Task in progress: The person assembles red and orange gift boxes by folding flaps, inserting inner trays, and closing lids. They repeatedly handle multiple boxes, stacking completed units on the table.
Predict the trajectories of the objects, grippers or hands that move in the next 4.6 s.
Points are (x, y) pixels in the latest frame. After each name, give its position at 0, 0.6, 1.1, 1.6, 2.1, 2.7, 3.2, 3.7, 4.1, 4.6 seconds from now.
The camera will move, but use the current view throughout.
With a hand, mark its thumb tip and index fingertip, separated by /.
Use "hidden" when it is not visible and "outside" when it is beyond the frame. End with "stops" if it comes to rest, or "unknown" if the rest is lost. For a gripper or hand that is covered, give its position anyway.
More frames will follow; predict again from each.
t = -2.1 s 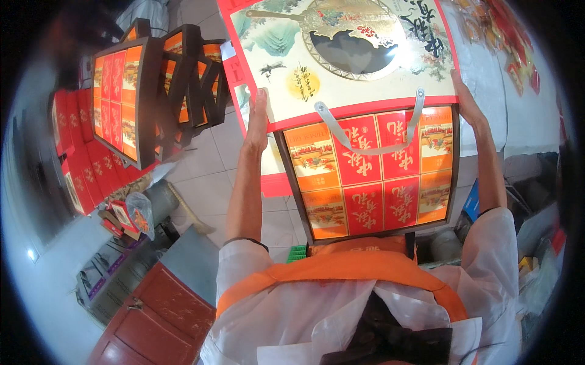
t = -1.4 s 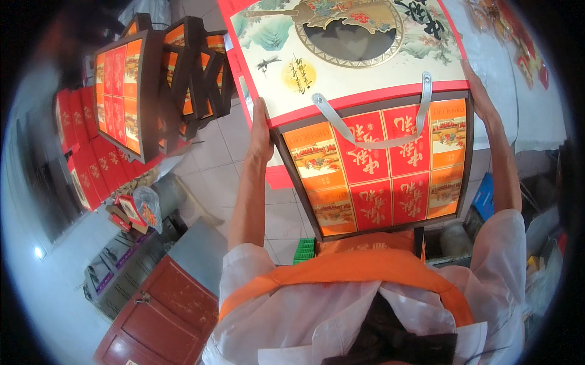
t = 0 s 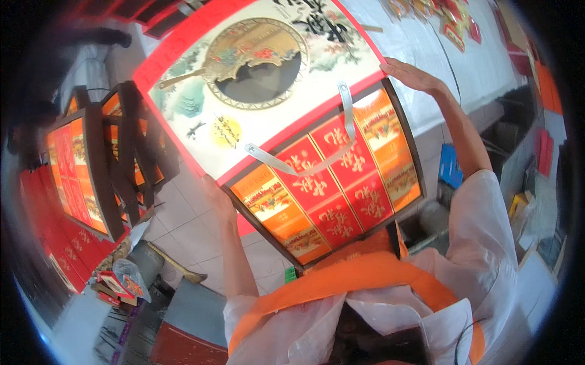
red and cream gift bag with ribbon handles: (256, 84) (258, 77) (266, 81) (291, 134) (310, 165) (342, 185) (329, 178) (310, 162) (306, 118) (323, 170)
brown inner tray of red and orange boxes: (324, 178) (318, 184) (316, 190) (342, 214) (335, 191) (360, 241) (359, 248) (351, 334) (368, 303) outside
left hand: (206, 177)/(211, 167) (208, 183)/(218, 170) (224, 183)/(207, 168) (243, 201)/(231, 194) (261, 229)/(253, 217) (178, 302)/(178, 260) (172, 281)/(169, 242) (149, 255)/(114, 228) (155, 134)/(154, 112) (86, 344)/(41, 254)
right hand: (380, 58)/(372, 52) (231, 1)/outside outside (270, 39)/(277, 32) (346, 83)/(344, 63) (500, 116)/(460, 108) (505, 139)/(482, 95) (479, 99)/(446, 65) (448, 35)/(420, 6) unknown

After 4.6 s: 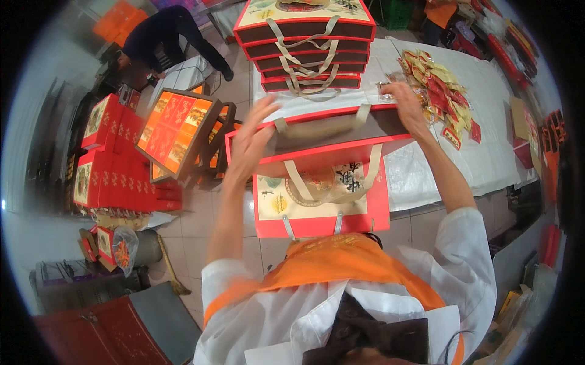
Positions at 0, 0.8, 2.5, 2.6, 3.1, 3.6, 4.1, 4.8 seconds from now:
red and cream gift bag with ribbon handles: (324, 144) (333, 192) hidden hidden (270, 7) stops
brown inner tray of red and orange boxes: (324, 130) (337, 200) hidden hidden hidden hidden hidden hidden
red and cream gift bag with white flaps: (322, 193) (322, 193) (317, 178) (317, 175) (319, 153) (303, 166) (298, 150) (289, 147)
left hand: (252, 116)/(262, 101) (257, 221)/(265, 221) (251, 183)/(252, 189) (247, 181)/(249, 187) (201, 192)/(208, 176) (224, 181)/(220, 165) (308, 134)/(290, 128) (313, 134)/(294, 138)
right hand: (398, 88)/(391, 90) (417, 194)/(406, 193) (390, 176)/(390, 179) (392, 173)/(391, 175) (449, 111)/(451, 108) (422, 173)/(413, 142) (409, 146)/(404, 119) (384, 136)/(392, 97)

